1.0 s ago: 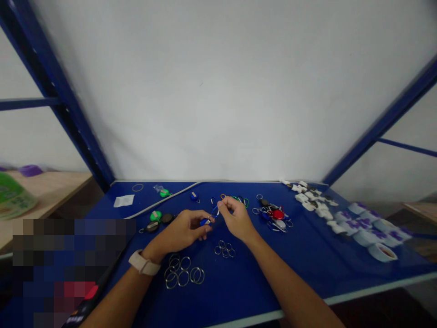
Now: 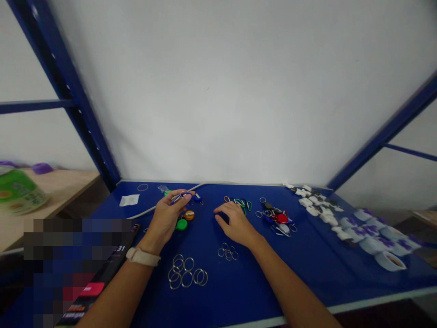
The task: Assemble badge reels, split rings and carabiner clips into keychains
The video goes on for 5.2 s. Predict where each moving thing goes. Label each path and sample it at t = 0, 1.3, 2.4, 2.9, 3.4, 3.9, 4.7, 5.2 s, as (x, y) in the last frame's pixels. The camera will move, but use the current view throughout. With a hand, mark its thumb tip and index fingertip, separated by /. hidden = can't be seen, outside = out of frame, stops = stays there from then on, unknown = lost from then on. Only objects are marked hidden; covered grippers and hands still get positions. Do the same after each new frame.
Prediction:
blue badge reel with clip: (184, 196) (192, 210) (202, 221) (198, 224) (194, 227) (194, 226) (193, 229) (196, 225)
large split ring: (199, 276) (200, 277) (214, 215) (209, 217) stops
left hand: (192, 196)/(187, 192) (202, 211)/(199, 208) (213, 219)/(211, 217) (212, 217)/(207, 224) (207, 219)/(205, 225) (209, 214)/(204, 223) stops
right hand: (218, 215)/(215, 213) (200, 276)/(201, 268) (216, 211)/(218, 217) (213, 215)/(213, 216) (209, 227)/(207, 228) (208, 226)/(206, 229) (210, 224)/(207, 229) (212, 221)/(208, 226)

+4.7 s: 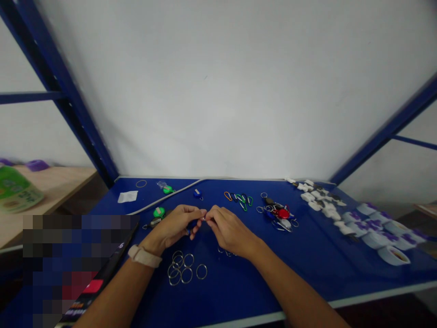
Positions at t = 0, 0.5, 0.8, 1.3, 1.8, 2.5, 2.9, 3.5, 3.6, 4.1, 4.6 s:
blue badge reel with clip: (192, 225) (196, 221) (197, 219) (200, 216) (198, 216) (197, 215) (197, 216) (198, 217) (198, 218) (198, 209) (197, 212)
large split ring: (205, 217) (206, 216) (207, 214) (210, 215) (210, 221) (208, 219) (208, 219) (208, 219) (209, 216) (210, 208) (210, 208)
left hand: (211, 212)/(204, 222) (211, 210)/(203, 222) (204, 207)/(205, 216) (197, 219)/(208, 212) (204, 214)/(211, 213) (204, 217)/(213, 216) (204, 217)/(212, 220) (205, 219)/(214, 222) (207, 219)/(216, 215) (208, 211)/(211, 207) (208, 212)/(212, 209)
right hand: (209, 220)/(207, 226) (212, 217)/(208, 222) (214, 216)/(210, 220) (220, 217)/(213, 220) (219, 225)/(212, 226) (217, 222)/(210, 224) (215, 221)/(210, 223) (212, 218)/(211, 221) (212, 215)/(211, 216) (213, 210)/(211, 214) (215, 210)/(209, 209)

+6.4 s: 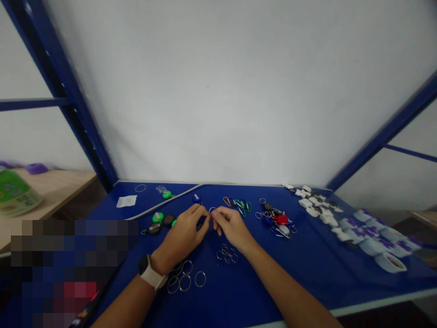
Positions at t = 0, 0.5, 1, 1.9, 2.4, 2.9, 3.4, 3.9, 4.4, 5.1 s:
blue badge reel with clip: hidden hidden hidden (199, 218) (207, 216) (273, 213) (267, 218) (267, 227) stops
large split ring: (212, 212) (212, 216) (212, 213) (226, 205) (219, 211) hidden hidden hidden hidden hidden
left hand: (208, 218)/(210, 221) (207, 216)/(211, 216) (208, 217)/(211, 219) (206, 216)/(208, 220) (210, 220)/(213, 214) (204, 217)/(209, 211) (183, 207)/(188, 204) (186, 211)/(192, 209) (199, 219)/(203, 219) (190, 219)/(194, 215)
right hand: (211, 210)/(213, 222) (213, 216)/(219, 228) (213, 210)/(213, 218) (229, 200)/(229, 210) (220, 205)/(220, 215) (274, 184)/(272, 189) (270, 196)/(270, 194) (222, 222)/(220, 217) (222, 225)/(223, 223) (198, 294)/(195, 274)

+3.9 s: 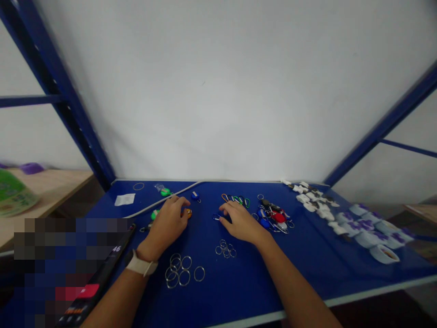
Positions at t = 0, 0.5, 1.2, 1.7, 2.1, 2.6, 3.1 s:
large split ring: (199, 273) (199, 273) (200, 272) (201, 261) stops
orange badge reel: (188, 213) (189, 213) (190, 212) (192, 209) (195, 210) (200, 213) (205, 219)
small split ring: (218, 250) (218, 250) (218, 250) (218, 250) (218, 250) (221, 236) (211, 219)
left hand: (185, 208)/(190, 206) (197, 216)/(202, 215) (189, 216)/(193, 212) (194, 212)/(197, 205) (199, 214)/(199, 208) (203, 217)/(209, 202) (211, 225)/(220, 214)
right hand: (220, 218)/(219, 213) (221, 221)/(221, 219) (197, 287)/(194, 268) (199, 258)/(201, 253) (225, 248)/(223, 239) (222, 237)/(223, 236) (210, 222)/(211, 224)

